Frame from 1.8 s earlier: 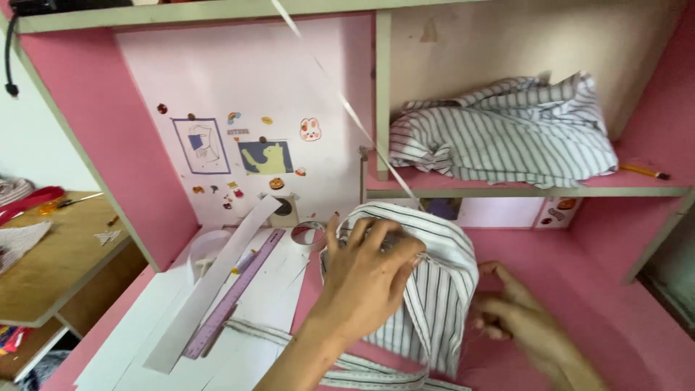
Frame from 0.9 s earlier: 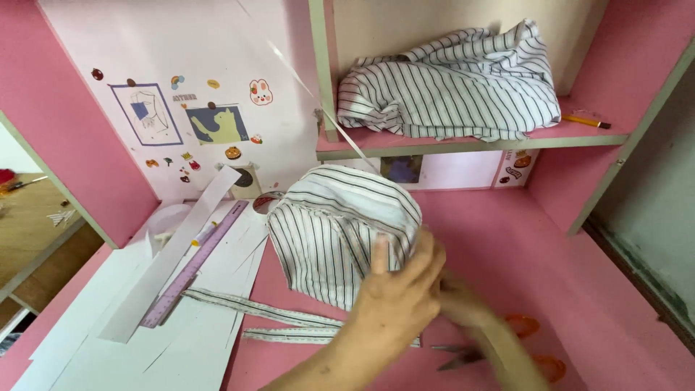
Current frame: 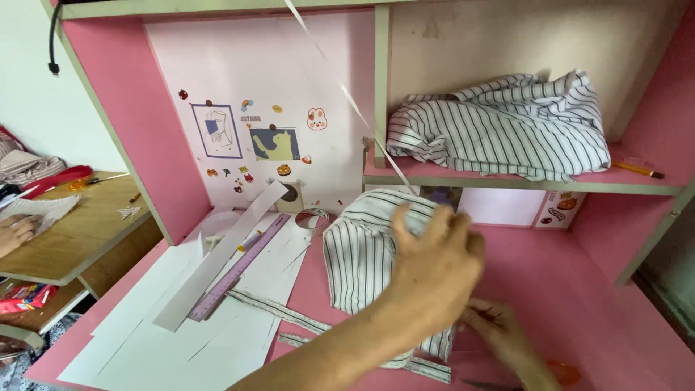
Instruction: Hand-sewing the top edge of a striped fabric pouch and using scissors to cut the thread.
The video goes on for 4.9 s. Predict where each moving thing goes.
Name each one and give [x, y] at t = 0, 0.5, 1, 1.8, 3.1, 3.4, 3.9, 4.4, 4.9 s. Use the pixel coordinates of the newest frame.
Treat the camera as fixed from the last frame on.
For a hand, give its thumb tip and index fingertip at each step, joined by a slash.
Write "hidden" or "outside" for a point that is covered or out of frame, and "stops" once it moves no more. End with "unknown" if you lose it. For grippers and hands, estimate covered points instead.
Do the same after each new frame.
striped fabric pouch: [378, 261] [387, 266] [381, 276] [357, 306] [366, 266] [371, 269] stops
left hand: [444, 280]/[459, 252] [347, 187]/[349, 198] [324, 230]/[330, 240] [308, 309]/[306, 313] [305, 295]/[313, 287] [302, 305]/[316, 286] stops
right hand: [459, 309]/[450, 310] [470, 302]/[464, 315] [476, 267]/[475, 258] [337, 301]/[320, 297] [378, 198]/[373, 192] [372, 202]/[373, 196] [372, 201]/[377, 193] [369, 202]/[377, 194] [377, 195]/[385, 194]

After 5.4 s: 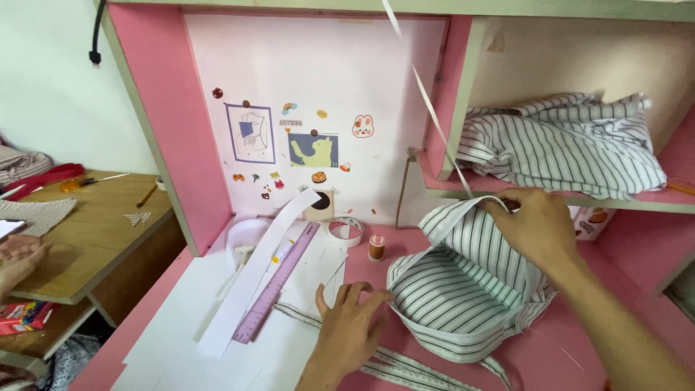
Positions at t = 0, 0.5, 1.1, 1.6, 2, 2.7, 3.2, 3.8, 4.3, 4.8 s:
striped fabric pouch: [469, 282] [470, 284] [470, 284] [471, 285] [470, 283] [463, 274] [469, 275] [467, 279] [464, 307] [460, 307]
left hand: [375, 323]/[391, 300] [389, 322]/[395, 306] [390, 319]/[397, 309] [392, 322]/[397, 312] [395, 322]/[396, 312] [405, 324]/[390, 318] [403, 324]/[395, 322] [419, 358]/[399, 286] [405, 350]/[415, 313] [434, 358]/[425, 329]
right hand: [483, 200]/[486, 200] [483, 201]/[494, 199] [486, 203]/[499, 201] [488, 204]/[499, 201] [487, 203]/[500, 202] [489, 190]/[490, 182] [498, 183]/[499, 172] [488, 206]/[489, 187] [474, 255]/[474, 221] [476, 253]/[475, 217]

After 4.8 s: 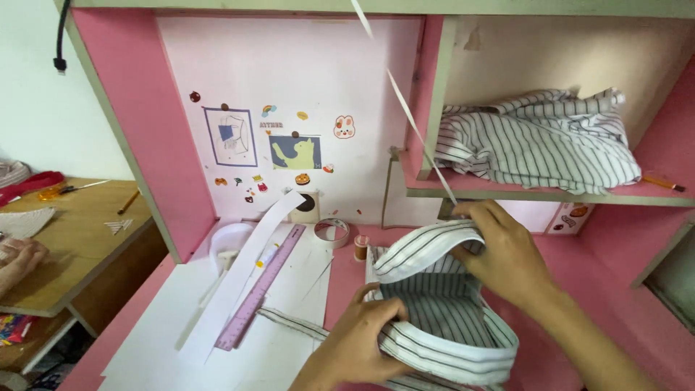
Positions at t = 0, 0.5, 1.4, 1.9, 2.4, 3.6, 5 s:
striped fabric pouch: [440, 304] [437, 235] [445, 225] [441, 233] stops
length of pink thread: hidden hidden [482, 300] [523, 294] [612, 282] [533, 297] [475, 301]
left hand: [413, 356]/[404, 327] [434, 226]/[410, 197] [404, 228]/[396, 206] [397, 227]/[390, 208] [394, 217]/[388, 205] [522, 346]/[532, 274] [411, 301]/[417, 302]
right hand: [454, 250]/[452, 214] [491, 245]/[498, 218] [496, 296]/[489, 296] [562, 272]/[568, 275] outside [597, 272]/[582, 244] [568, 299]/[552, 299]

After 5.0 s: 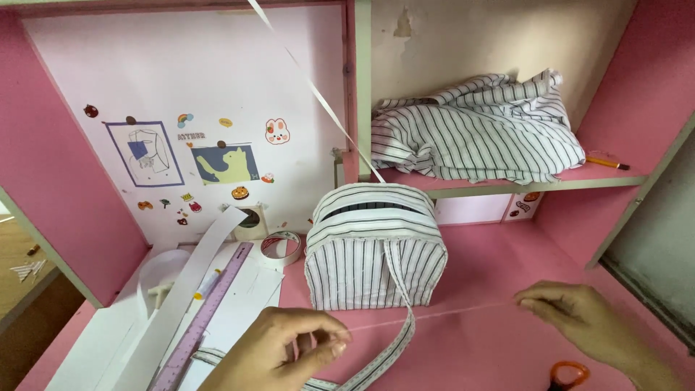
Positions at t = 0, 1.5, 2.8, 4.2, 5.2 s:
orange-handled scissors: [561, 381] [561, 381] [561, 381] [453, 363] [427, 348]
length of pink thread: [432, 315] hidden [466, 364] stops
left hand: [343, 348]/[352, 346] [375, 258]/[380, 257] [375, 261]/[379, 252] [380, 274]/[386, 271] [368, 275]/[374, 272]
right hand: [525, 303]/[510, 304] [409, 245]/[410, 216] [522, 371]/[486, 347] [460, 382]/[441, 356] [432, 358]/[420, 360]

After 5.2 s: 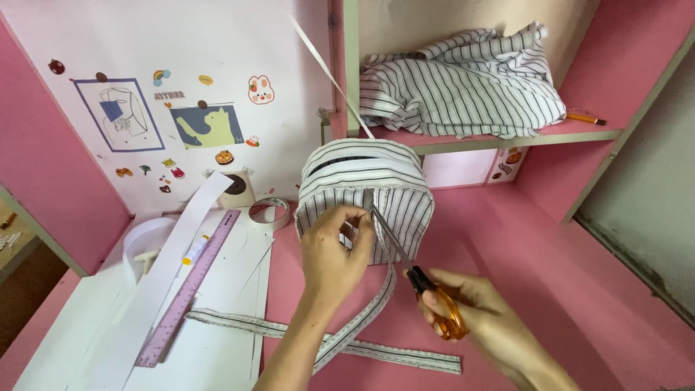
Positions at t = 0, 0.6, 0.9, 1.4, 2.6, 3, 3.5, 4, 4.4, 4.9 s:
orange-handled scissors: [419, 280] [426, 281] [429, 278] [428, 270] [510, 303] [514, 303] [508, 303] [521, 318] stops
left hand: [360, 222]/[367, 219] [364, 204]/[364, 196] [370, 192]/[369, 186] [367, 203]/[368, 192] [280, 256]/[289, 261] [305, 286]/[312, 290] [428, 379]/[427, 383] [372, 366]/[372, 364] [335, 292]/[316, 308] [337, 261]/[318, 239]
right hand: [423, 294]/[412, 297] [434, 293]/[406, 294] [433, 289]/[407, 294] [426, 280]/[414, 298] [515, 325]/[499, 297] [506, 318]/[522, 289] [505, 313]/[505, 308] [344, 269]/[341, 220] [344, 281]/[342, 235] [370, 167]/[358, 207]

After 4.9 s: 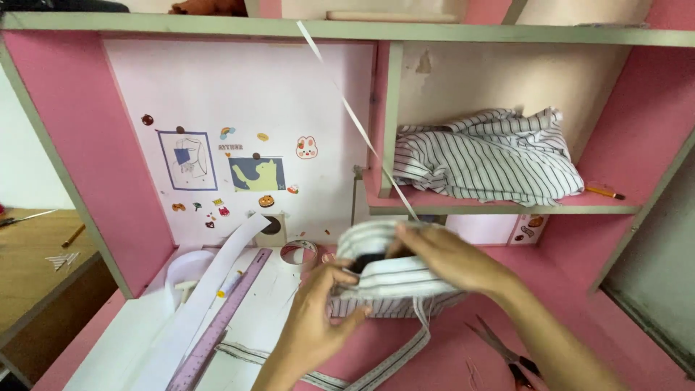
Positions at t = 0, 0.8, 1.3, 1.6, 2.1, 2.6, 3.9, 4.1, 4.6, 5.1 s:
striped fabric pouch: [396, 269] [385, 266] [382, 268] [383, 266] [388, 262] [392, 267] stops
threaded sewing needle: hidden [444, 244] [415, 261] [435, 267] [441, 254] [439, 273] [441, 306] [440, 307] [446, 307] [449, 308]
left hand: [368, 308]/[353, 286] [357, 264]/[339, 235] [344, 273]/[327, 246] [341, 275]/[329, 256] [405, 264]/[406, 242] [395, 262]/[395, 239] [364, 282]/[363, 276] [368, 266]/[368, 264] [373, 321]/[380, 285] [373, 290]/[372, 288]
right hand: [404, 228]/[389, 260] [467, 241]/[455, 239] [419, 270]/[419, 259] [440, 276]/[436, 279] [445, 262]/[440, 264] [440, 282]/[436, 287] [437, 320]/[427, 318] [435, 322]/[425, 321] [445, 319]/[437, 320] [448, 322]/[439, 324]

